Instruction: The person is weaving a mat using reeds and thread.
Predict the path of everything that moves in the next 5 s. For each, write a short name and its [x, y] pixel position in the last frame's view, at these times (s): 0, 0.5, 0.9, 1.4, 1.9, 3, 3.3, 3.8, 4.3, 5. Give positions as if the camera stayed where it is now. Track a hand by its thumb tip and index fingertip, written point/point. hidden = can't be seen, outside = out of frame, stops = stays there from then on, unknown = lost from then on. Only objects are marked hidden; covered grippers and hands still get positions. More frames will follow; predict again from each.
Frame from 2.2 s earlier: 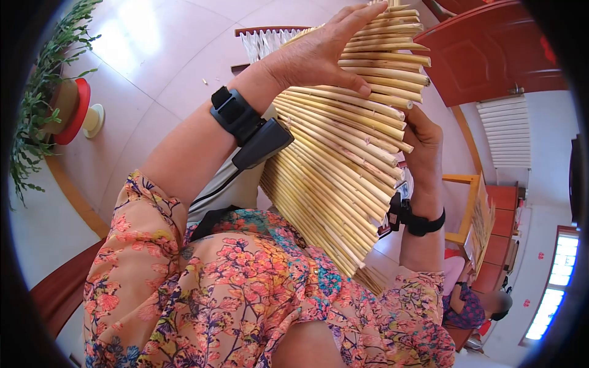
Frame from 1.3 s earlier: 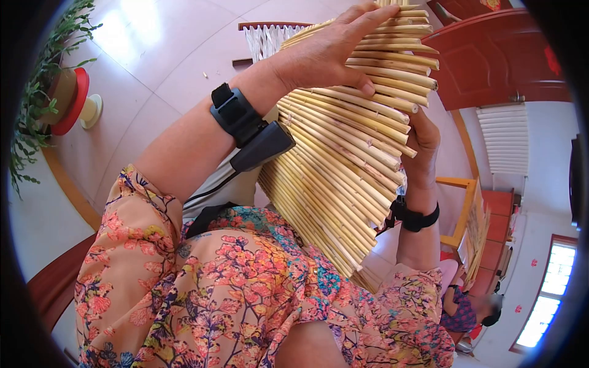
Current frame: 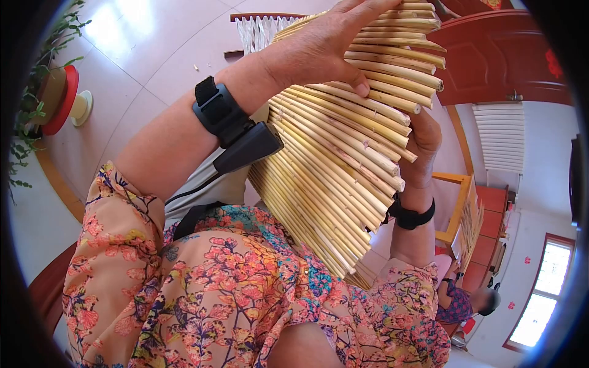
reed mat: [339, 145] [342, 143] [336, 139] [335, 137] [330, 128] [332, 126] [339, 125] [366, 122] [351, 137] [349, 136]
left hand: [365, 93]/outside [375, 96]/outside [374, 98]/outside [370, 87]/outside [377, 84]/outside [378, 91]/outside [377, 94]/[369, 54] [411, 73]/[397, 69] [386, 82]/[377, 84] [388, 79]/[377, 80]
right hand: [398, 110]/[387, 90] [397, 107]/[394, 89] [391, 102]/[388, 91] [425, 90]/[391, 81] [395, 81]/[382, 80] [396, 85]/[378, 73] [409, 73]/[393, 73] [448, 77]/[412, 72] [409, 85]/[391, 95] [407, 80]/[389, 92]

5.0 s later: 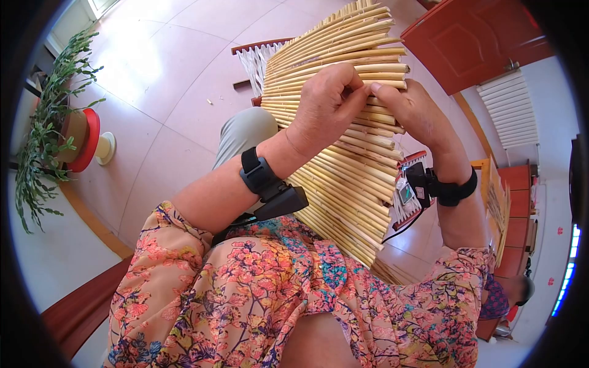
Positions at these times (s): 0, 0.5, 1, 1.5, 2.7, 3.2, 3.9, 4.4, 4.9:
reed mat: [341, 142] [342, 143] [342, 146] [340, 144] [343, 145] [342, 143] [328, 131] [329, 134] [332, 141]
left hand: [363, 85]/[355, 87] [362, 87]/[355, 88] [363, 89]/[357, 92] [356, 85]/[348, 89] [367, 90]/[363, 84] [357, 84]/[349, 86] [347, 74]/[340, 78] [345, 75]/[337, 77] [359, 98]/[349, 96]
right hand: [376, 81]/[369, 95] [374, 80]/[364, 85] [377, 83]/[365, 84] [374, 83]/[361, 77] [378, 76]/[363, 69] [372, 83]/[356, 72] [358, 66]/[345, 63] [360, 70]/[347, 69] [369, 65]/[359, 67]

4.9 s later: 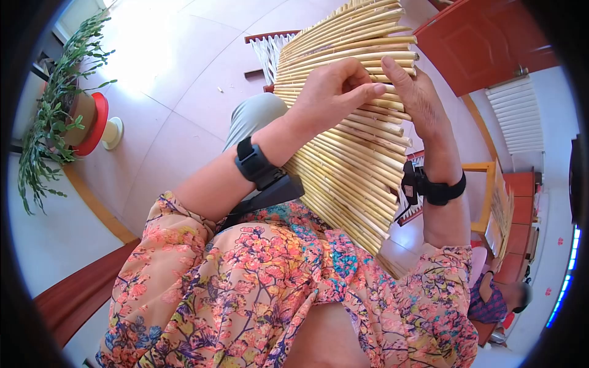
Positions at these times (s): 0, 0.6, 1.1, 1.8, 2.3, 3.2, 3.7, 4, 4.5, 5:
reed mat: [345, 127] [351, 125] [348, 126] [349, 126] [355, 135] [361, 129] [344, 125] [348, 105] [346, 43] [294, 90]
needle with white thread: hidden hidden hidden [304, 28] [379, 67] [438, 129] [395, 115] [404, 103] [391, 48] [402, 154]
left hand: [373, 87]/[364, 84] [376, 69]/[373, 83] [365, 68]/[366, 82] [292, 31]/[277, 7] [394, 73]/[378, 82] [392, 64]/[391, 13] [387, 58]/[409, 57] [361, 16]/[368, 4] outside [282, 60]/[279, 46]
right hand: [385, 54]/[374, 57] [385, 59]/[370, 58] [378, 62]/[363, 61] [403, 68]/[385, 71] [378, 94]/[380, 64] [475, 144]/[467, 129] [396, 157]/[399, 141] [418, 164]/[424, 150] [392, 129]/[401, 119] [518, 259]/[511, 258]

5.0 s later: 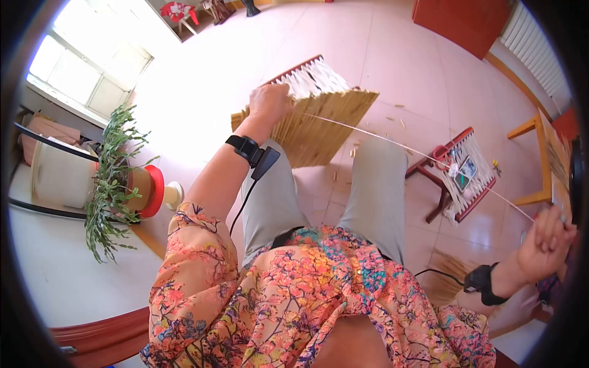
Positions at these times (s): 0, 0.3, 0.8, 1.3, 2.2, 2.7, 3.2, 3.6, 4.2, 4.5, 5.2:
reed mat: [311, 124] [307, 128] [325, 87] [311, 70] [314, 53] [306, 52] [307, 47] [309, 42] [315, 39] stops
needle with white thread: [419, 154] [405, 152] [410, 133] [403, 118] [382, 64] [374, 69] [380, 73] [298, 46] [282, 44] stops
left hand: [290, 101]/[282, 90] [282, 100]/[270, 89] [271, 40]/[255, 38] [266, 20]/[243, 19] [276, 12]/[254, 4] [264, 12]/[244, 7] [259, 7]/outside [264, 7]/outside stops
right hand: [568, 233]/[561, 233] [563, 194]/[559, 212] [565, 198]/[561, 189] [550, 199]/[544, 187] unknown

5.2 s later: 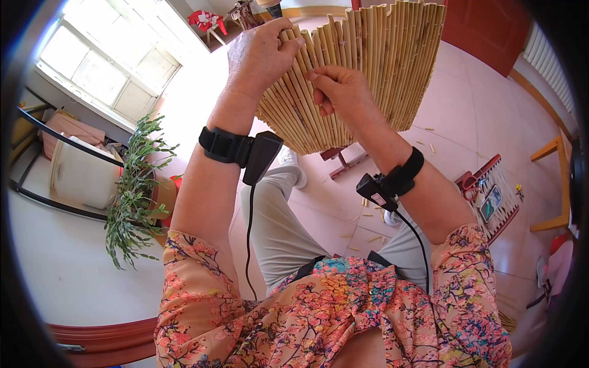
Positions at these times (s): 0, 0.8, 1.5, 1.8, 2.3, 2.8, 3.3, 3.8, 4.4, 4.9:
reed mat: [348, 75] [347, 75] [371, 107] [373, 111] [346, 178] [338, 205] [339, 203] [340, 200] [352, 169] [356, 158]
needle with white thread: [310, 81] [309, 86] [331, 133] [332, 141] [327, 209] hidden hidden hidden [327, 206] [323, 174]
left hand: [299, 39]/[286, 29] [305, 42]/[290, 31] [305, 82]/[304, 66] [304, 92]/[297, 82] [304, 200]/[304, 179] [309, 242]/[308, 217] [316, 243]/[314, 217] [319, 240]/[313, 215] [319, 183]/[311, 166] [305, 179]/[298, 167]
right hand: [310, 74]/[305, 79] [312, 76]/[304, 80] [331, 112]/[322, 115] [330, 119]/[320, 124] [328, 198]/[320, 202] [328, 232]/[327, 237] [338, 236]/[339, 239] [334, 239]/[336, 239] [334, 184]/[329, 189] [322, 184]/[319, 187]

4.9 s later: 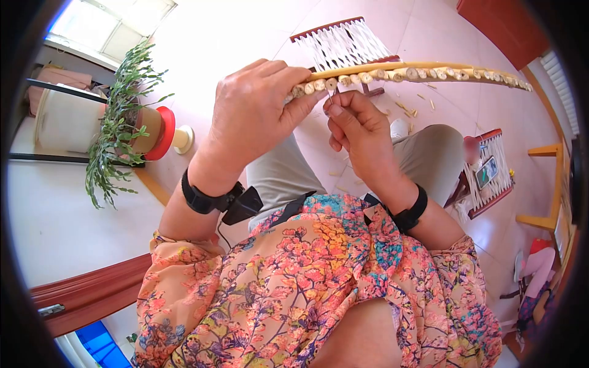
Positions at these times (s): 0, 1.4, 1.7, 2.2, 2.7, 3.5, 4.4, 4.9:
reed mat: [382, 74] [356, 97] [366, 100] [378, 96] [381, 90] [396, 122] [372, 100] [326, 121]
left hand: [314, 90]/[307, 74] [315, 133]/[314, 99] [329, 130]/[332, 99] [346, 121]/[345, 106] [353, 129]/[352, 106] [316, 103]/[340, 97] [299, 116]/[321, 89] [314, 164]/[325, 145]
right hand: [333, 103]/[327, 107] [344, 124]/[336, 136] [354, 125]/[348, 134] [365, 119]/[360, 120] [372, 112]/[365, 113] [411, 148]/[412, 139] [442, 121]/[437, 107] [401, 135]/[393, 127]

